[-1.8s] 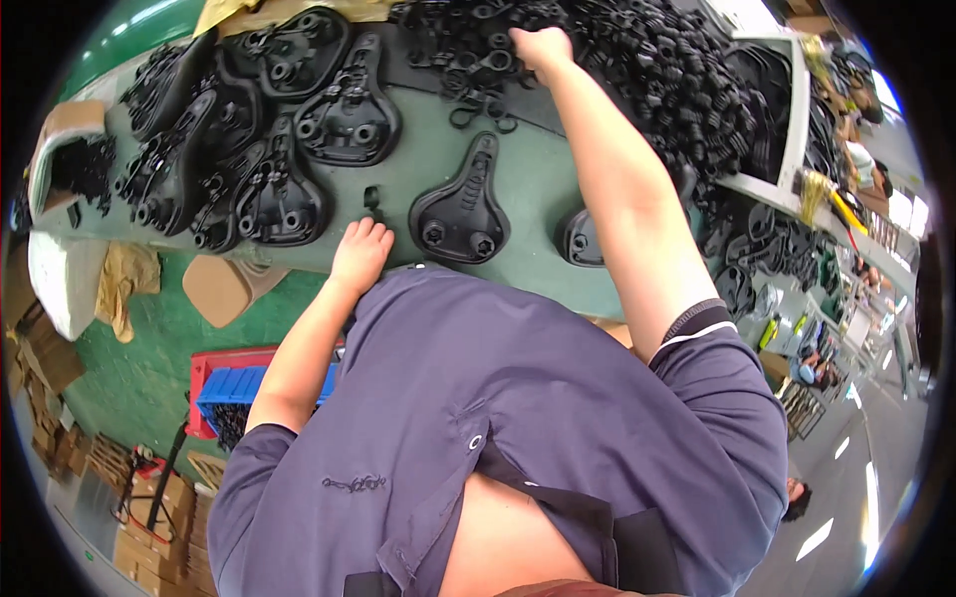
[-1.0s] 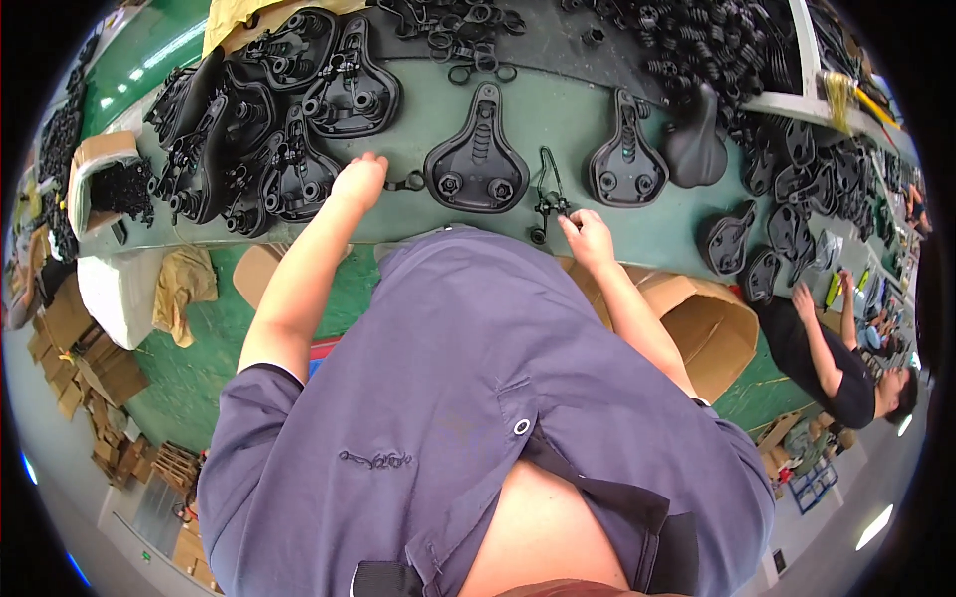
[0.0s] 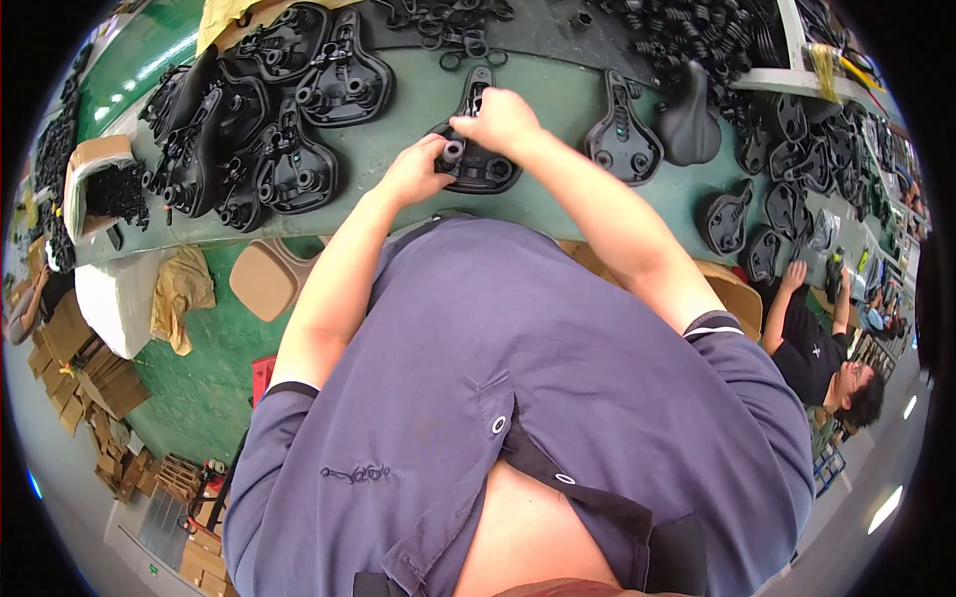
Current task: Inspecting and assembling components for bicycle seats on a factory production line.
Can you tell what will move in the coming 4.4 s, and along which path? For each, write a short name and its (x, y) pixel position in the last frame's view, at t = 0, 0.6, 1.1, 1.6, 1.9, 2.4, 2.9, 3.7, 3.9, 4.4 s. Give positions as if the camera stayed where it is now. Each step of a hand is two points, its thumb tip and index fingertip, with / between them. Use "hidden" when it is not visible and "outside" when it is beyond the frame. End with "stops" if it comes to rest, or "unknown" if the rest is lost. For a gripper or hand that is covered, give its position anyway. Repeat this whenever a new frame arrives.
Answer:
black bicycle saddle: (478, 149) (476, 118) (475, 135) (279, 76) (261, 76) (258, 92) stops
black bicycle saddle: (621, 139) (621, 139) (621, 139) (621, 139) (621, 139) (588, 144) (509, 143) (498, 131) stops
black metal saddle rail: (468, 127) (476, 93) (471, 117) (258, 70) (244, 78) hidden hidden hidden hidden hidden
pair of black coil springs: hidden hidden hidden hidden hidden (642, 102) (637, 95) (510, 127) (505, 139) (494, 150)
left hand: (447, 180)/(451, 153) (479, 125)/(456, 111) (429, 131)/(424, 132) (310, 114)/(317, 100) (243, 120)/(259, 107) (395, 112)/(383, 102) (468, 142)/(454, 127) (490, 138)/(488, 117) (473, 149)/(466, 132) (477, 158)/(456, 146)
right hand: (456, 127)/(484, 117) (463, 135)/(497, 100) (489, 143)/(507, 113) (347, 67)/(356, 28) (496, 88)/(504, 70) (601, 145)/(618, 135) (614, 101)/(649, 96) (512, 148)/(511, 119) (529, 158)/(534, 131) (516, 171)/(519, 161)

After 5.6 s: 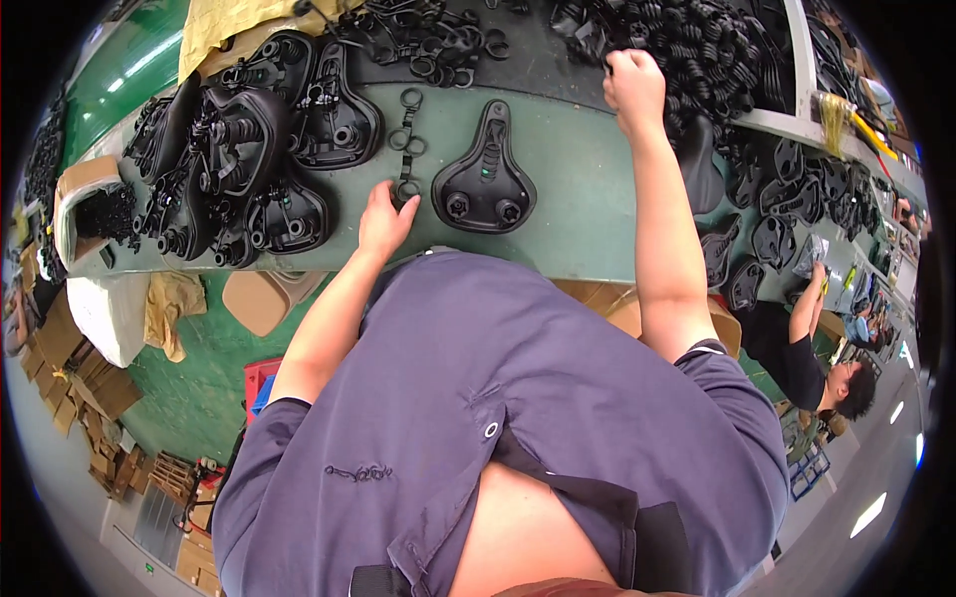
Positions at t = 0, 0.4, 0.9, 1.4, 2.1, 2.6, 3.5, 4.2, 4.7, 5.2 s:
black bicycle saddle: (485, 179) (485, 179) (485, 179) (485, 179) (485, 179) (489, 187) (487, 176) (485, 170) (290, 222) (261, 229)
black metal saddle rail: (586, 40) (613, 178) (584, 208) (556, 181) (534, 134) (490, 151) (491, 163) (486, 153) (290, 218) (253, 224)
black double-ring plastic link: (408, 169) (400, 176) (407, 208) (420, 198) (458, 192) (457, 200) hidden hidden hidden hidden
pair of black coil springs: (482, 207) (482, 207) (482, 207) (482, 207) (482, 207) (482, 209) hidden (483, 194) (280, 240) (252, 241)
left hand: (415, 201)/(390, 185) (395, 203)/(384, 189) (390, 200)/(410, 177) (411, 210)/(405, 179) (456, 217)/(464, 190) (457, 217)/(460, 190) (474, 190)/(456, 156) (450, 156)/(427, 148) (275, 241)/(261, 228) (243, 247)/(239, 240)
right hand: (607, 58)/(606, 63) (615, 208)/(607, 209) (572, 224)/(603, 204) (548, 151)/(541, 165) (522, 107)/(520, 128) (479, 155)/(502, 147) (466, 176)/(515, 138) (491, 179)/(509, 150) (310, 248)/(335, 210) (386, 224)/(398, 207)

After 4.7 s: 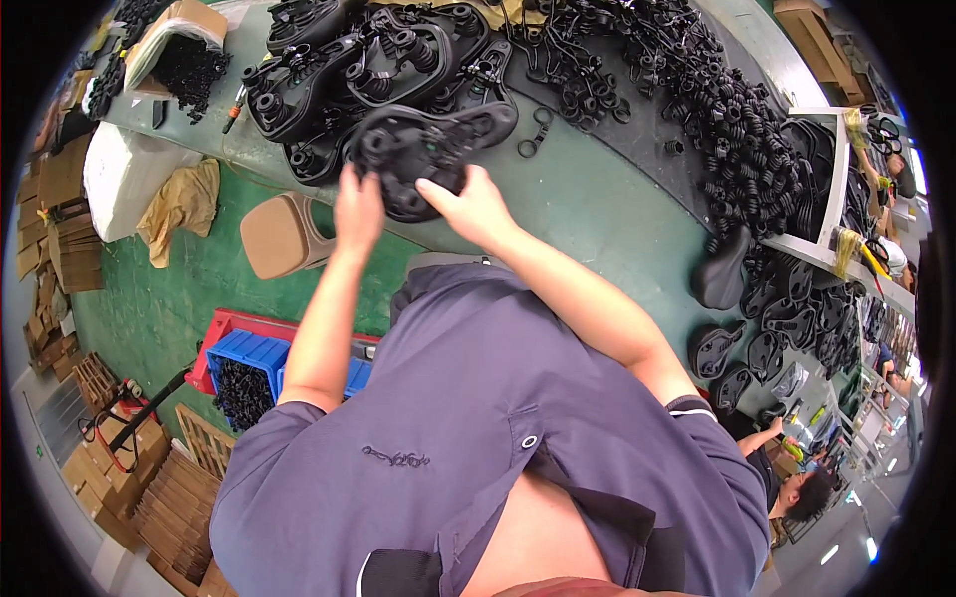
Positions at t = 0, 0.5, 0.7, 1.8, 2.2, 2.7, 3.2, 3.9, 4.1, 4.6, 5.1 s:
black bicycle saddle: (418, 154) (372, 150) (367, 146) (375, 149) stops
black bicycle saddle: (721, 273) (721, 273) (721, 273) (721, 273) (721, 273) (711, 270) (659, 233) (572, 212) (558, 208) (568, 212) (583, 201)
black bicycle saddle: (714, 348) (714, 348) (714, 348) (706, 336) (703, 337) (690, 324) (658, 317) (652, 306) (654, 277) (661, 257) (661, 257)
black bicycle saddle: (730, 387) (730, 387) (730, 387) (730, 387) (731, 385) (723, 346) (705, 288) (704, 304) stops
black metal saddle rail: (436, 145) (383, 138) (381, 139) hidden hidden hidden hidden (385, 141) stops
pair of black coil springs: (391, 167) (342, 160) (339, 153) hidden hidden hidden hidden hidden hidden hidden hidden
pair of black coil springs: hidden hidden hidden hidden hidden hidden (708, 253) (708, 253) (708, 253) (711, 239) (621, 231)
left hand: (370, 172)/(356, 157) (327, 164)/(320, 159) (318, 149)/(309, 147) (426, 201)/(411, 210) (653, 235)/(644, 213) (731, 233)/(706, 215) (645, 187)/(661, 171) (548, 207)/(545, 179) (533, 199)/(536, 172) (546, 200)/(541, 179) (623, 235)/(629, 207)
right hand: (419, 187)/(447, 172) (478, 210)/(488, 203) (520, 226)/(529, 222) (713, 349)/(728, 366) (711, 348)/(723, 360) (685, 348)/(700, 344) (660, 320)/(669, 307) (647, 290)/(657, 279) (656, 255)/(659, 249) (692, 241)/(709, 246) (622, 243)/(626, 223)

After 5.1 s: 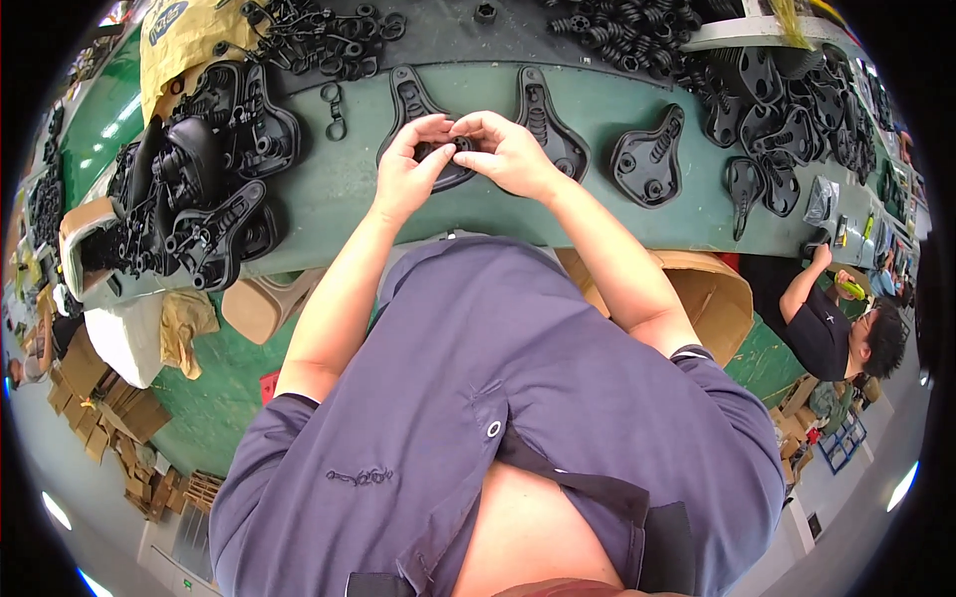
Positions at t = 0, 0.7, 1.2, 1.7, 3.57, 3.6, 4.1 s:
pair of black coil springs: (445, 148) (428, 160) (417, 168) (435, 170) hidden hidden hidden
left hand: (452, 150)/(442, 117) (432, 171)/(413, 157) (414, 171)/(395, 162) (363, 135)/(341, 127) (404, 187)/(397, 155) (404, 188)/(397, 155) (406, 127)/(387, 120)
right hand: (457, 159)/(451, 134) (448, 158)/(454, 151) (422, 174)/(412, 158) (328, 39)/(315, 9) (390, 131)/(421, 100) (390, 132)/(422, 98) (395, 140)/(419, 96)

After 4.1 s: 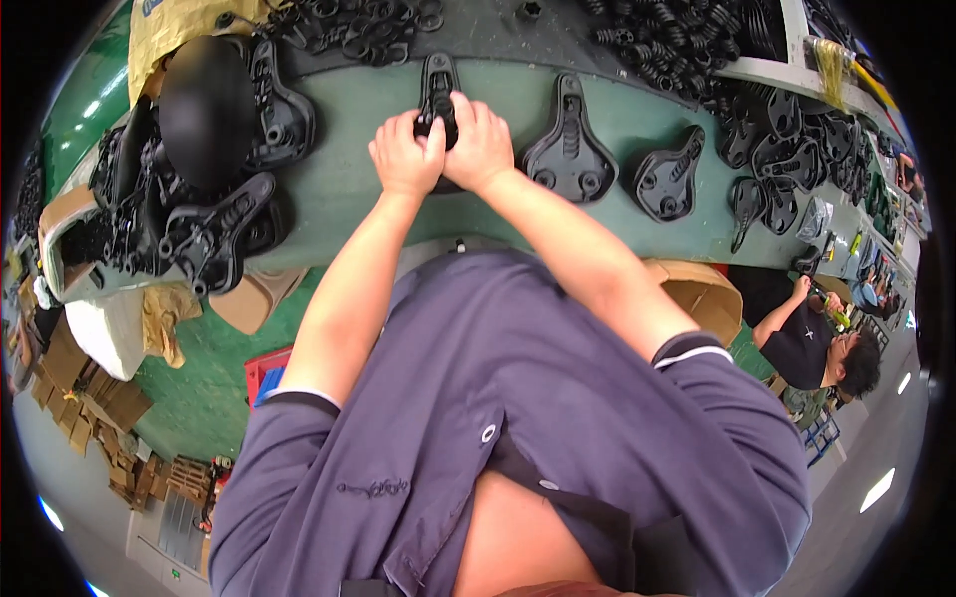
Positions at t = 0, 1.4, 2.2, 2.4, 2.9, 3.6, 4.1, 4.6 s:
black bicycle saddle: (439, 127) (349, 173) stops
black bicycle saddle: (569, 149) (561, 153) (468, 165) (471, 163) stops
black metal saddle rail: (438, 113) (333, 160) stops
pair of black coil springs: hidden hidden hidden hidden (489, 147) (476, 180) (473, 190) (473, 190)
single black coil spring: hidden hidden hidden hidden hidden (572, 100) (543, 152) (557, 118)
left hand: (439, 125)/(417, 114) (376, 205)/(379, 206) (443, 151)/(427, 139) (446, 149)/(429, 135) (477, 124)/(486, 129) (459, 173)/(452, 154) (306, 29)/(314, 41) (319, 19)/(325, 29)
right hand: (427, 138)/(455, 94) (588, 146)/(598, 142) (599, 63)/(632, 41) (583, 46)/(602, 30) (488, 167)/(485, 131) (496, 201)/(493, 178) (533, 161)/(544, 134) (547, 131)/(552, 115)

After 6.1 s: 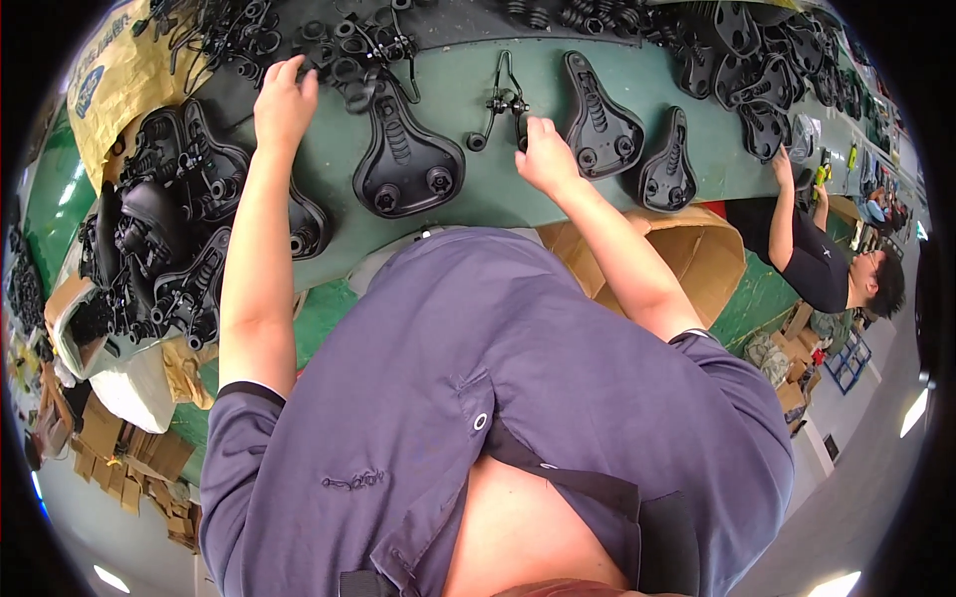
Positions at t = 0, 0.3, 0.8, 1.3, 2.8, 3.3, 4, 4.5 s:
black bicycle saddle: (405, 158) (405, 158) (405, 158) (405, 158) (405, 164) (398, 158) (407, 157) (221, 203)
black metal saddle rail: (503, 104) (506, 109) (509, 131) (508, 125) (393, 142) (392, 142) (400, 132) (197, 175)
black double-ring plastic link: hidden hidden (347, 88) (355, 209) hidden hidden hidden hidden
pair of black coil springs: (412, 190) (412, 190) (412, 190) (412, 190) hidden hidden (412, 171) (224, 213)
left hand: (312, 76)/(298, 57) (330, 102)/(327, 67) (345, 87)/(340, 79) (370, 230)/(374, 234) (404, 210)/(387, 180) (392, 150)/(372, 145) (360, 188)/(359, 175) (234, 254)/(236, 245)
right hand: (517, 151)/(528, 126) (520, 161)/(526, 149) (515, 183)/(526, 163) (495, 136)/(528, 98) (379, 154)/(408, 120) (391, 163)/(399, 121) (446, 159)/(444, 142) (262, 188)/(257, 164)

